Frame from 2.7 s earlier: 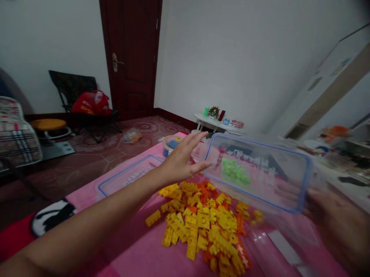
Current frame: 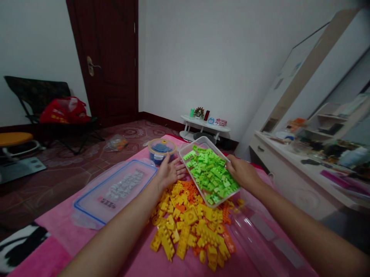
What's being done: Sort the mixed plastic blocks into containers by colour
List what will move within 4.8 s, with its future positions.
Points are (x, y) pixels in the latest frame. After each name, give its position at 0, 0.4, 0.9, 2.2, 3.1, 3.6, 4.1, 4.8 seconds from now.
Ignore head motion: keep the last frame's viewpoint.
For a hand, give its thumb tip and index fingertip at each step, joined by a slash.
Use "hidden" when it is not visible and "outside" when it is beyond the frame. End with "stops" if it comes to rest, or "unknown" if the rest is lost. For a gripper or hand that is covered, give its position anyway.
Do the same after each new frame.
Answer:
clear rectangular container: (209, 172) (197, 170) (188, 165) (193, 165) (213, 170) (225, 164) (221, 165) (224, 172)
bunch of green blocks: (211, 174) (198, 174) (187, 177) (201, 202) stops
left hand: (170, 152)/(184, 157) (166, 158)/(176, 159) (163, 157)/(173, 158) (170, 156)/(181, 156) (192, 166)/(194, 169) (200, 179)/(203, 174) (198, 178)/(200, 174) (193, 165)/(196, 163)
right hand: (228, 162)/(228, 163) (212, 161)/(212, 155) (212, 165)/(207, 155) (226, 188)/(222, 171) (250, 196)/(246, 176) (259, 188)/(258, 170) (234, 172)/(234, 169) (238, 169)/(238, 163)

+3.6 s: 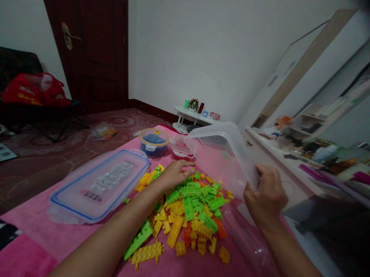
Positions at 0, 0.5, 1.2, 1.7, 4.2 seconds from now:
clear rectangular container: (223, 158) (214, 159) (216, 165) stops
bunch of green blocks: (197, 196) (197, 196) (197, 196) (197, 196) (219, 191)
pile of yellow and orange blocks: (180, 222) (180, 222) (180, 222) (180, 222) (189, 212)
left hand: (194, 172)/(197, 167) (192, 171)/(194, 167) (188, 157)/(191, 156) (198, 156)/(199, 155) (205, 189)/(209, 182)
right hand: (250, 181)/(252, 164) (226, 165)/(226, 162) (230, 162)/(230, 156) (272, 235)/(270, 220) unknown

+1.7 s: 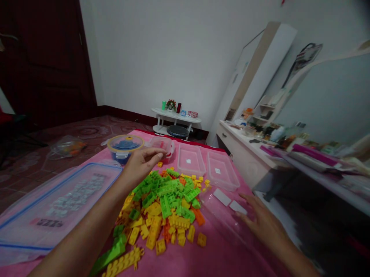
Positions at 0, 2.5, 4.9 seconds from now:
bunch of green blocks: (165, 194) (187, 182) (177, 178)
pile of yellow and orange blocks: (159, 223) (165, 210) (166, 213)
left hand: (165, 154)/(168, 153) (178, 184)/(182, 177) unknown

